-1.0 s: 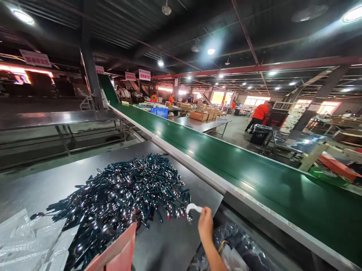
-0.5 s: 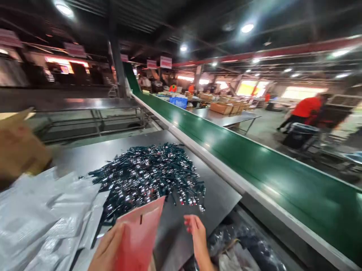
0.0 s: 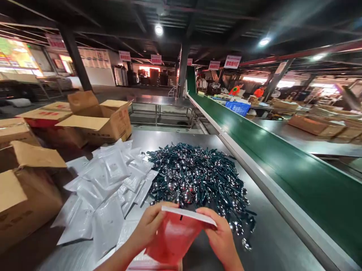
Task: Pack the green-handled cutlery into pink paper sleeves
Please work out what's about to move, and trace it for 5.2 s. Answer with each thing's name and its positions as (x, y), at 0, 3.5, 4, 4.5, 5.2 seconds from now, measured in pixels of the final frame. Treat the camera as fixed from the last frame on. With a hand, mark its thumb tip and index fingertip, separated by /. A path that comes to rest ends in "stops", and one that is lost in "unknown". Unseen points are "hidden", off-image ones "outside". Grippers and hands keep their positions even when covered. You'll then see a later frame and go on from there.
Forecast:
left hand: (165, 208)/(176, 207) (140, 263)/(139, 231) unknown
right hand: (200, 219)/(194, 214) (208, 208)/(201, 201) (204, 200)/(201, 191) (199, 212)/(199, 201) (203, 205)/(204, 203)

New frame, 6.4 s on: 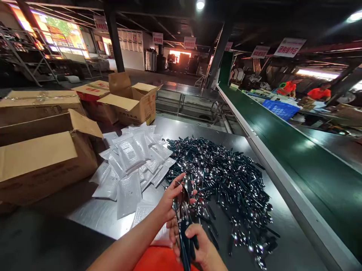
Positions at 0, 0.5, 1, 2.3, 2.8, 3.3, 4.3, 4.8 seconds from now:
bunch of green-handled spoons: (186, 224) (181, 222) (173, 219) (172, 221) (176, 208) (184, 212) (174, 206) (169, 204)
left hand: (184, 185)/(185, 174) (176, 185)/(172, 177) (168, 182)/(166, 182) (169, 184)/(167, 183) (168, 183)/(161, 178) (173, 188)/(169, 189) unknown
right hand: (185, 230)/(175, 228) (179, 216)/(175, 214) (176, 215)/(172, 201) (177, 215)/(173, 206) (193, 204)/(185, 203) (200, 205)/(195, 207) (205, 210)/(205, 209) (207, 231)/(205, 229)

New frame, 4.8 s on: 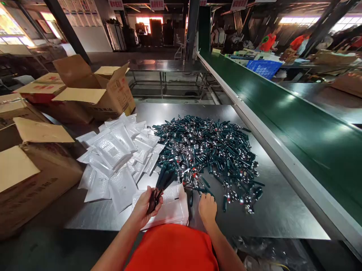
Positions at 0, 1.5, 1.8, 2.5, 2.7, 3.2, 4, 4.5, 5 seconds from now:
bunch of green-handled spoons: (159, 190) (159, 189) (157, 187) (171, 194) (172, 198) (168, 205) (176, 181) (178, 184) (179, 188)
small bunch of green-handled spoons: hidden (214, 194) (203, 185) (172, 205) (173, 207) hidden hidden hidden hidden
left hand: (154, 184)/(160, 193) (152, 190)/(159, 197) (149, 186)/(158, 194) (161, 188)/(168, 197) (166, 191)/(172, 200) (168, 192)/(174, 205) (159, 185)/(173, 188) unknown
right hand: (204, 199)/(202, 198) (211, 197)/(213, 199) (202, 191)/(200, 192) (184, 202)/(183, 198) (179, 206)/(185, 203) (164, 196)/(166, 176) unknown

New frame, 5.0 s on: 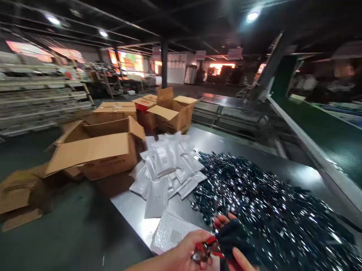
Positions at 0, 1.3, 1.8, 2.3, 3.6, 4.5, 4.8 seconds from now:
bunch of green-handled spoons: (221, 242) (206, 238) (207, 244) (209, 247) (208, 251) (211, 259) (211, 255)
left hand: (211, 234)/(215, 244) (199, 234)/(196, 246) (198, 234)/(198, 248) (203, 235)/(197, 250) (201, 241)/(199, 258) (205, 249)/(199, 262) (205, 243)/(204, 255)

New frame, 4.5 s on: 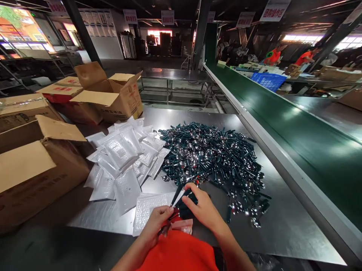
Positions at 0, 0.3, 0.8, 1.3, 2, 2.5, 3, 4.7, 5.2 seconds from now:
bunch of green-handled spoons: (180, 209) (180, 206) (179, 209) (181, 207) (184, 209) (198, 217) (182, 207) (180, 202) (180, 203)
left hand: (174, 206)/(174, 217) (173, 202)/(176, 209) (173, 201)/(174, 207) (171, 200)/(165, 199) (175, 192)/(174, 200) (185, 179)/(187, 192) (179, 198)/(181, 207) (173, 196)/(176, 205) (174, 197)/(177, 206)
right hand: (184, 195)/(183, 191) (186, 191)/(188, 190) (188, 190)/(190, 182) (186, 191)/(190, 176) (192, 193)/(196, 198) (207, 201)/(211, 208) (190, 192)/(190, 195) (194, 194)/(193, 199) (192, 196)/(190, 192)

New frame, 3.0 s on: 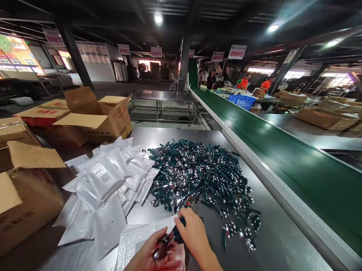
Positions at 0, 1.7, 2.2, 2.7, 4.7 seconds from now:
bunch of green-handled spoons: (171, 238) (166, 231) (167, 233) (171, 232) hidden

